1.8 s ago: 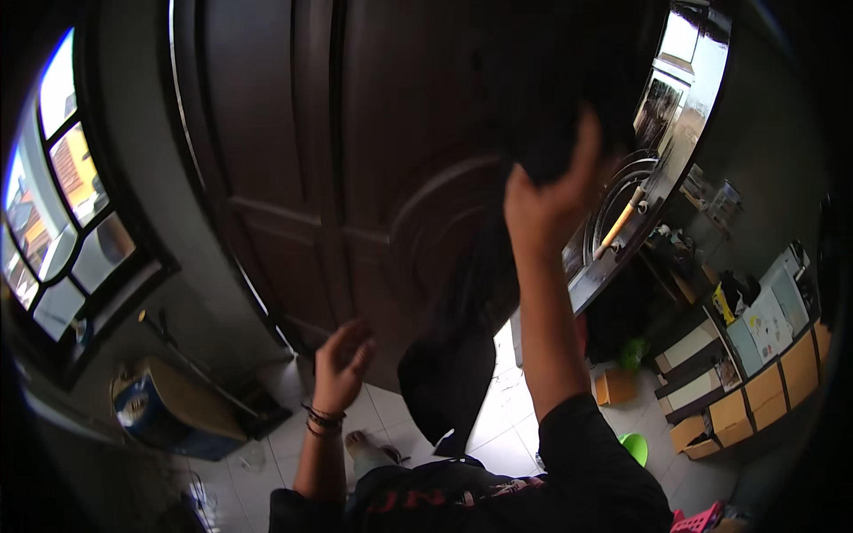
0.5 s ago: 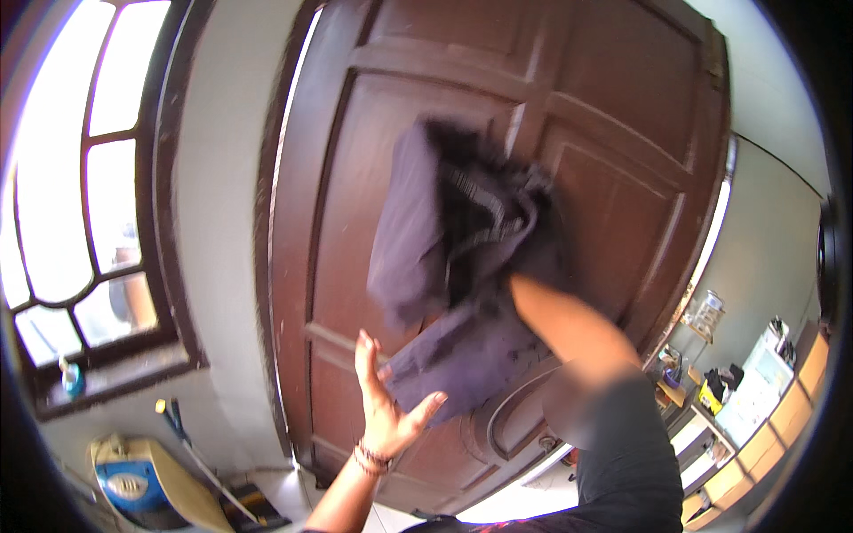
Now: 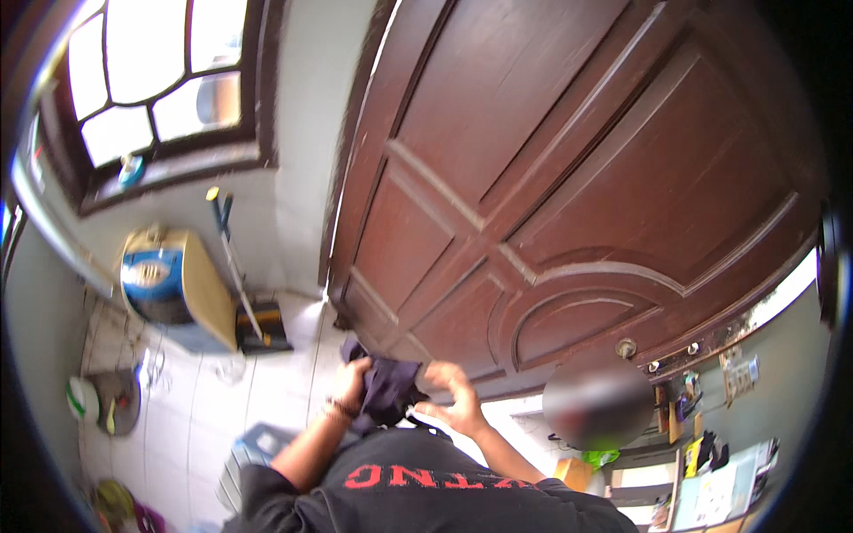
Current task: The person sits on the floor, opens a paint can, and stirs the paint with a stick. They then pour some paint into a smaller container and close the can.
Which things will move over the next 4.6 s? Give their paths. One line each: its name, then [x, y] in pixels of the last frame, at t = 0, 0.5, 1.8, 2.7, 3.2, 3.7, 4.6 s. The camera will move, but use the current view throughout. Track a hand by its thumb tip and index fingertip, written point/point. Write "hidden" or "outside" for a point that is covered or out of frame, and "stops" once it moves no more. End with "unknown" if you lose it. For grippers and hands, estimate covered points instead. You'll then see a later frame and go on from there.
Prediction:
dark purple cloth: [384, 386] [501, 399] [452, 399] [396, 376] [362, 405] [335, 427] outside
left hand: [376, 363]/[386, 367] [351, 344]/[334, 335] [381, 441]/[412, 434] [272, 345]/[272, 339] [181, 388]/[175, 391] [208, 280]/[207, 283] [413, 443]/[407, 431]
right hand: [416, 411]/[430, 372] [516, 395]/[522, 367] [448, 436]/[453, 417] [415, 372]/[422, 371] [701, 391]/[720, 396] [339, 439]/[350, 447] outside

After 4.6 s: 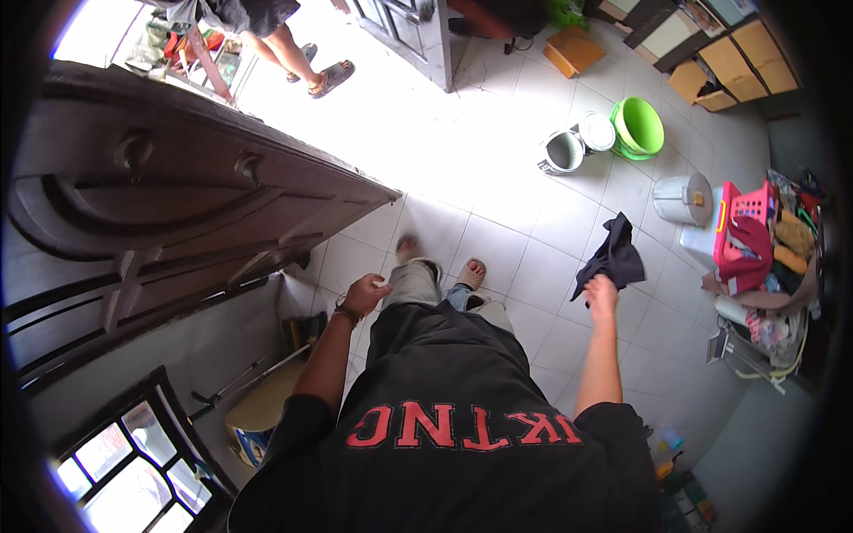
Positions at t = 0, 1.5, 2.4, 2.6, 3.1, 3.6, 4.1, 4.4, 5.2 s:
left hand: [389, 285]/[380, 278] [411, 99]/[415, 105] [251, 147]/[257, 156] [212, 151]/[221, 157] [171, 165]/[185, 175] [161, 175]/[173, 185] [156, 175]/[166, 183] [151, 184]/[161, 193] [201, 174]/[205, 179]
right hand: [595, 277]/[591, 278] [456, 61]/[468, 61] [232, 104]/[243, 96] [210, 111]/[223, 99] [183, 127]/[198, 111] [174, 138]/[186, 126] [170, 145]/[179, 135] [168, 158]/[178, 150] [203, 142]/[210, 138]

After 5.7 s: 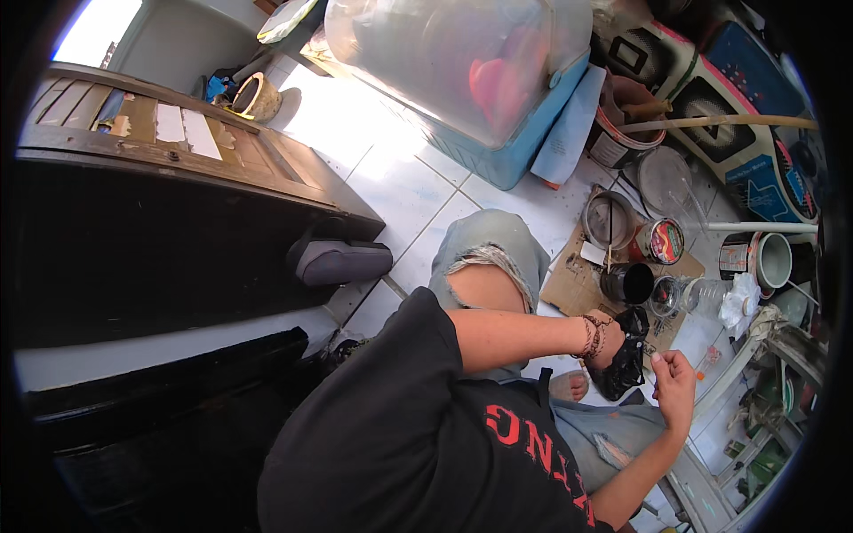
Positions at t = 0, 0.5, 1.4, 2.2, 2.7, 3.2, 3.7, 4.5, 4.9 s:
left hand: [606, 362]/[606, 342] [591, 358]/[595, 341] [554, 329]/[562, 309] [540, 333]/[537, 331] [552, 371]/[559, 350] [653, 372]/[655, 366] [641, 356]/[656, 335] [633, 362]/[654, 325] [638, 370]/[641, 334]
right hand: [660, 356]/[658, 368] [640, 347]/[646, 356] [616, 314]/[622, 321] [607, 275]/[607, 268] [643, 333]/[643, 350] [710, 357]/[701, 362] [751, 368]/[740, 371] [760, 381]/[752, 383] [804, 361]/[803, 358]

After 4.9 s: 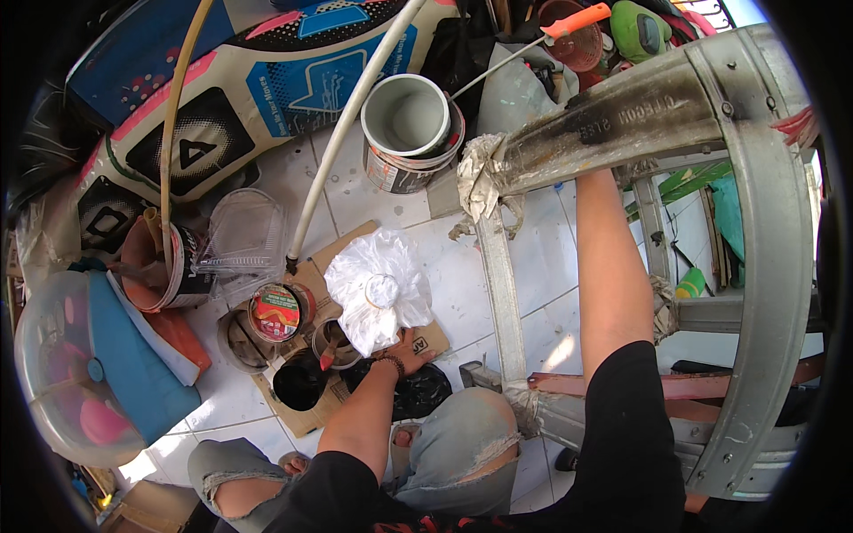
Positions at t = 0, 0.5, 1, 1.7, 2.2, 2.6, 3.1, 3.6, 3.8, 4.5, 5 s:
putty knife with green and black handle: hidden hidden hidden hidden hidden hidden hidden [592, 95] [594, 122] [579, 299] [397, 359]
left hand: [441, 354]/[410, 320] [442, 357]/[418, 351] unknown
right hand: [590, 94]/[584, 91] [549, 83]/[557, 83] [551, 101]/[561, 91] [525, 121]/[525, 130] [545, 123]/[551, 124] [533, 122]/[543, 120] [516, 122]/[516, 117] [598, 87]/[610, 76] [647, 125]/[650, 124] [655, 334]/[660, 326] [511, 425]/[498, 404]

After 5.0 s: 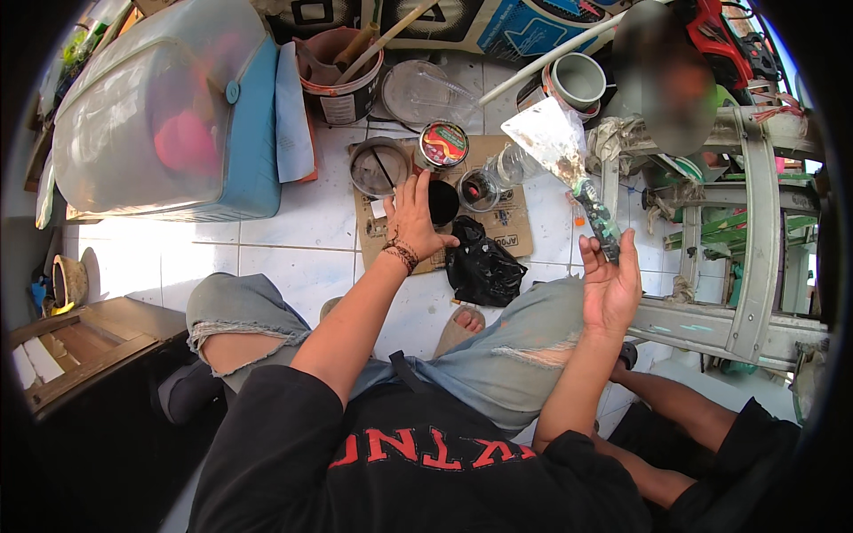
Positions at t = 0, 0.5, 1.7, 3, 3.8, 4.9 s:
putty knife with green and black handle: [573, 173] [562, 160] [554, 208] [536, 374] [530, 368] [531, 385]
open black can: [439, 203] [442, 203] [304, 220] stops
left hand: [452, 240]/[424, 171] [447, 227]/[436, 169] [332, 225]/[270, 205] [292, 189]/[287, 167] [318, 190]/[314, 168] [313, 199]/[310, 176]
right hand: [632, 235]/[619, 231] [595, 227]/[592, 206] [593, 247]/[533, 244] [511, 402]/[525, 398] [523, 394]/[522, 395] [535, 395]/[532, 415]

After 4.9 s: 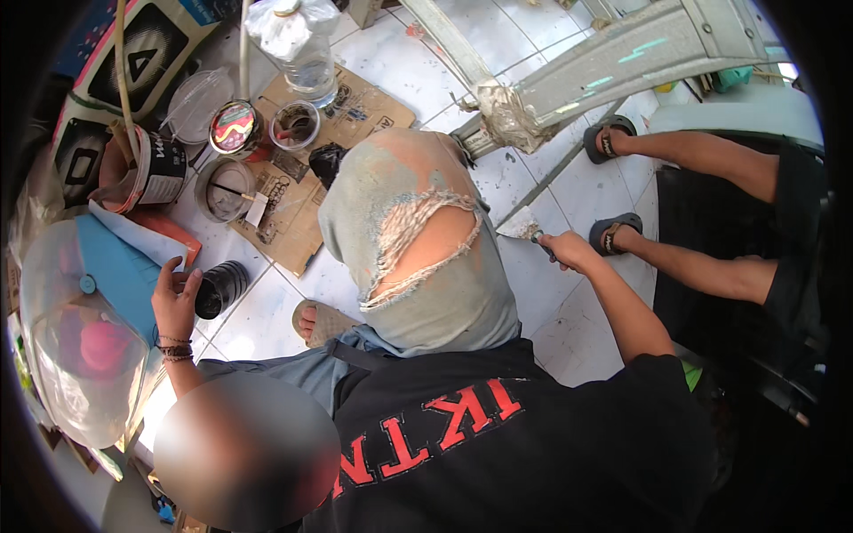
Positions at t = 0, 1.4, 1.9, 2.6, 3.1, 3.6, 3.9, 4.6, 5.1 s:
putty knife with green and black handle: [528, 232] [717, 219] [536, 28] [330, 197] [338, 204] [353, 217] [357, 215] [371, 204] [391, 188]
paint can with red printed lid: [237, 131] [214, 129] [247, 233] [245, 247] [241, 266] stops
left hand: [194, 273]/[180, 259] [251, 134]/[217, 88] [311, 228]/[254, 186] [301, 229]/[248, 213] [275, 228]/[264, 234] [275, 243]/[281, 247] [281, 238]/[282, 242] [274, 234]/[273, 237] [274, 230]/[267, 228]
right hand: [539, 239]/[553, 259] [686, 273]/[702, 265] [543, 97]/[555, 82] [351, 218]/[366, 203] [359, 224]/[373, 211] [372, 238]/[386, 228] [374, 237]/[389, 226] [375, 229]/[402, 220] [390, 224]/[411, 224]

